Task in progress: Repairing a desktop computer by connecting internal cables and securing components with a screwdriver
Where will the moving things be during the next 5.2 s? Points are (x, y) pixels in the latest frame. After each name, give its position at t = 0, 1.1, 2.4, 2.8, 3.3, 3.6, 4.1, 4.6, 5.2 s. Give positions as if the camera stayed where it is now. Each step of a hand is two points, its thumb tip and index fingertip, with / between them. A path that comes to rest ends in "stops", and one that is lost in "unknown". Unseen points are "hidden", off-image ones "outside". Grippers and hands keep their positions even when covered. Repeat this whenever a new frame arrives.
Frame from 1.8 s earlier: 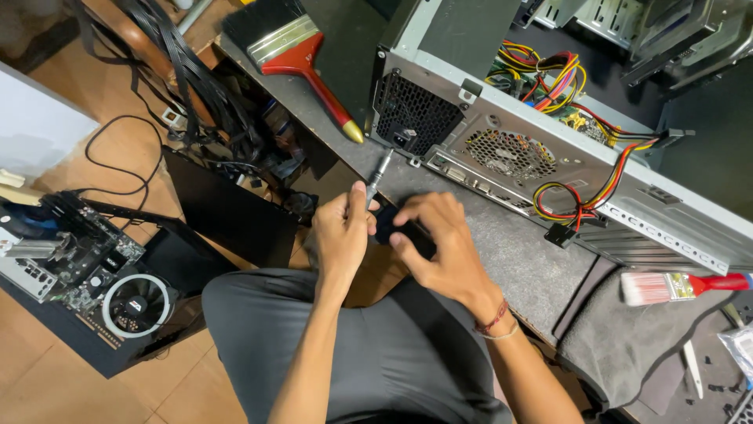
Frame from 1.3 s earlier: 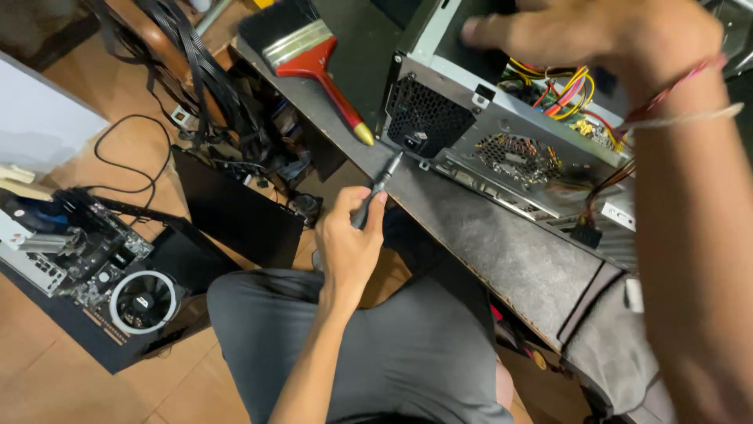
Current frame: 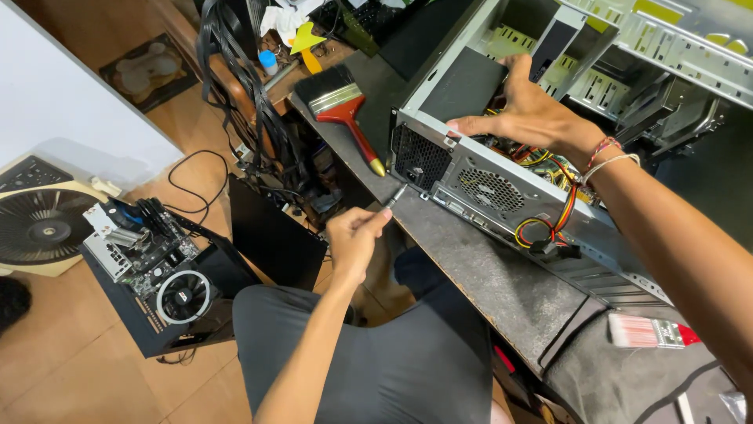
gray-handled screwdriver: (386, 208) (380, 209) (380, 208) (381, 206) (380, 209) (382, 208) (381, 207) (384, 210) (408, 217)
left hand: (385, 214)/(383, 223) (375, 209)/(373, 227) (388, 213)/(376, 218) (371, 199)/(379, 221) (389, 216)/(375, 217) (367, 200)/(381, 226) (385, 205)/(366, 237) (384, 212)/(384, 227) (406, 221)/(408, 235)
right hand: (455, 130)/(508, 65) (459, 124)/(507, 60) (457, 124)/(505, 58) (459, 124)/(508, 61) (460, 124)/(508, 62) (460, 126)/(509, 62) (459, 126)/(509, 63) (461, 125)/(507, 63) (488, 124)/(505, 105)

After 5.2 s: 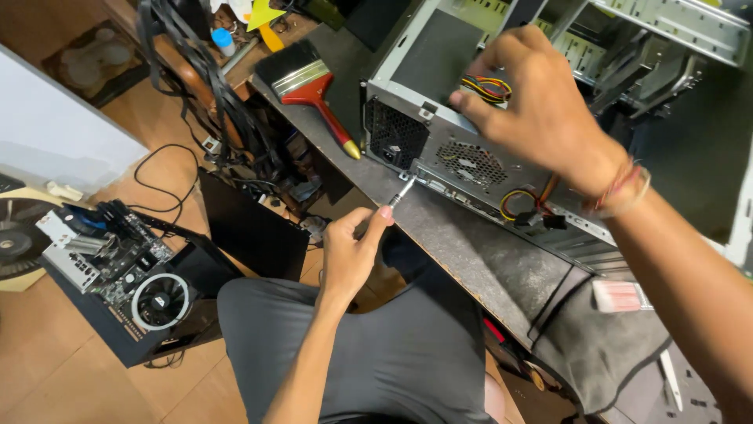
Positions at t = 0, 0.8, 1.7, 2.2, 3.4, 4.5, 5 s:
gray-handled screwdriver: (389, 206) outside (746, 419) (593, 310) (577, 337) (585, 350) (570, 354)
left hand: (387, 211)/(391, 225) (556, 398)/(553, 401) (628, 409)/(595, 404) (547, 345)/(536, 328) (532, 292)/(550, 284) (520, 301)/(537, 292) (527, 308)/(538, 291)
right hand: (465, 99)/(482, 77) (671, 382)/(581, 347) (694, 411)/(661, 383) (609, 330)/(573, 310) (546, 328)/(527, 335) (546, 327)/(531, 339) (537, 332)/(521, 340)

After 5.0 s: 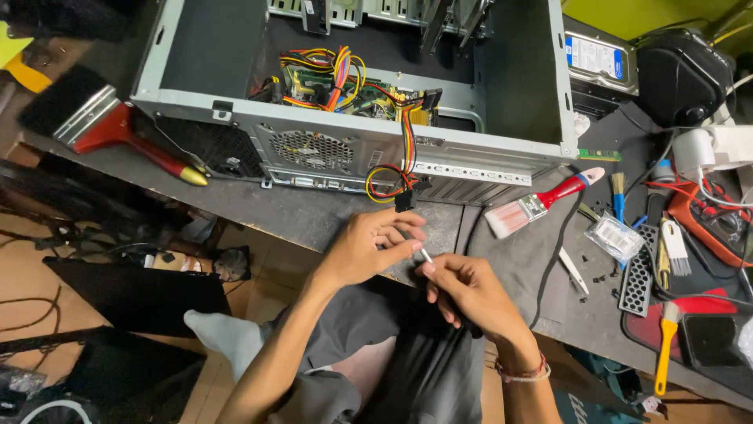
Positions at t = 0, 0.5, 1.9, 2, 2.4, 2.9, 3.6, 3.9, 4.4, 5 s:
gray-handled screwdriver: (442, 283) (445, 277) (546, 297) (546, 297) (546, 297) (546, 297) (546, 297) (546, 297) (546, 297) hidden
left hand: (415, 248)/(419, 227) (402, 231)/(411, 228) (448, 361)/(463, 326) outside/(497, 405) (371, 406)/(402, 354) (253, 192)/(234, 136) (270, 167)/(239, 115) (355, 183)/(339, 123) (369, 165)/(316, 139) (403, 180)/(370, 135)
right hand: (431, 266)/(423, 280) (438, 280)/(421, 269) (435, 278)/(454, 239) (415, 275)/(435, 235) (396, 268)/(416, 220) (446, 247)/(452, 233) (426, 186)/(435, 150) (421, 189)/(434, 144) (410, 223)/(411, 161) (459, 192)/(438, 174)

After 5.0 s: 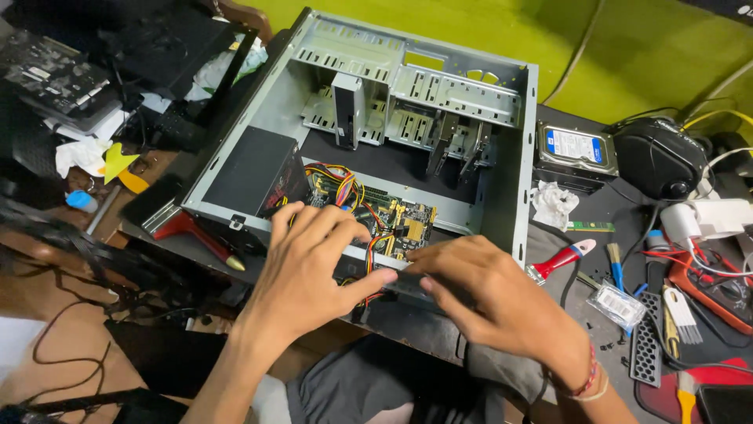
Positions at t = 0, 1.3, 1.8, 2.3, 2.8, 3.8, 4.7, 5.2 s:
bundle of multicolored power supply cables: (344, 188) (338, 159) (341, 185) (362, 150) (364, 118) (347, 124) (355, 132) (364, 110)
left hand: (390, 278)/(364, 244) (334, 141)/(310, 146) (350, 168)/(355, 144) (341, 138)/(359, 124) (358, 117)/(352, 103) (338, 109)/(341, 117) (322, 117)/(326, 115) (348, 132)/(322, 122)
right hand: (430, 291)/(414, 276) (367, 109)/(378, 143) (381, 177)/(412, 174) (417, 190)/(405, 181) (387, 146)/(394, 140) (381, 108)/(389, 98) (406, 170)/(405, 175) (415, 97)/(422, 87)

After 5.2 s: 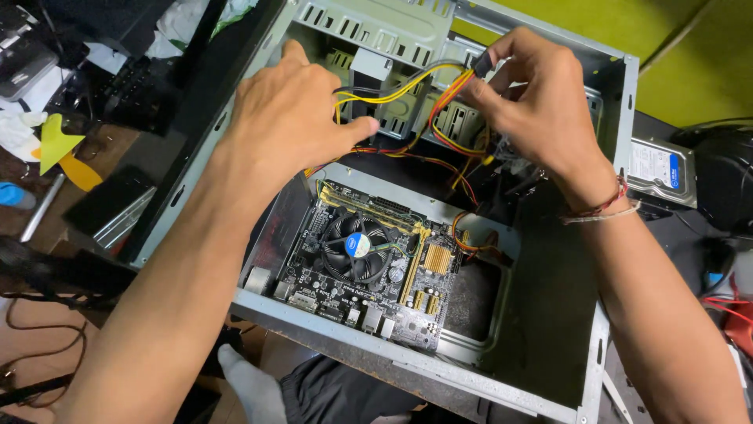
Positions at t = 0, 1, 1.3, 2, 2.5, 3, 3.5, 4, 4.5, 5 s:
bundle of multicolored power supply cables: (394, 100) (394, 59) (392, 47) (364, 84) (356, 109) (345, 108) (358, 119) (377, 154) stops
left hand: (365, 125)/(327, 102) (364, 55)/(310, 107) (319, 33)/(295, 81) (354, 100)/(350, 55) (346, 132)/(362, 69) (305, 73)/(315, 39) (330, 109)/(374, 49) (357, 139)/(348, 163) (382, 130)/(386, 121) (343, 100)/(367, 108)
right hand: (474, 89)/(489, 75) (466, 72)/(462, 104) (524, 105)/(536, 140) (459, 189)/(467, 163) (448, 119)/(497, 135) (429, 143)/(421, 94) (449, 189)/(416, 194) (438, 122)/(429, 140) (401, 174)/(412, 150) (420, 192)/(402, 191)

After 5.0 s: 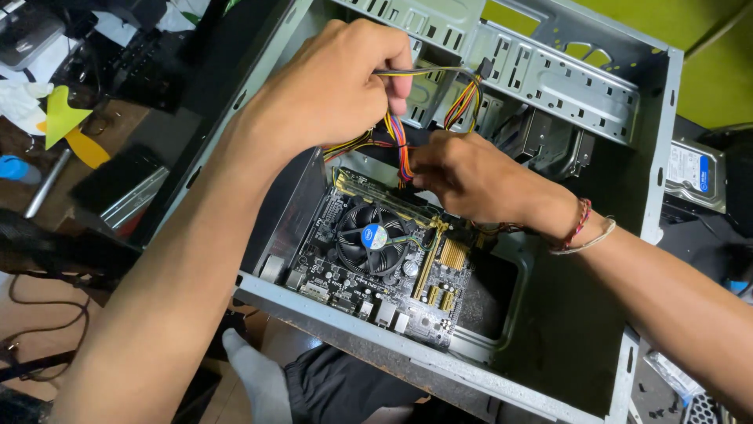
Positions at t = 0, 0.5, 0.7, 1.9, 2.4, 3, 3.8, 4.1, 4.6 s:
bundle of multicolored power supply cables: (399, 139) (416, 165) (410, 155) (411, 110) (410, 118) (421, 124) (420, 123) (415, 127) (420, 141)
left hand: (370, 86)/(394, 97) (434, 116)/(445, 131) (440, 108)/(425, 147) (351, 143)/(340, 153) (374, 164)/(381, 167) (396, 173)/(396, 165) (375, 184)/(383, 189) (377, 178)/(378, 167) (385, 166)/(384, 171)
right hand: (438, 186)/(419, 184) (448, 195)/(435, 187) (445, 206)/(436, 195) (438, 155)/(440, 149) (428, 174)/(428, 169) (423, 173)/(431, 171) (440, 153)/(437, 142) (417, 168)/(425, 167) (432, 185)/(428, 184)

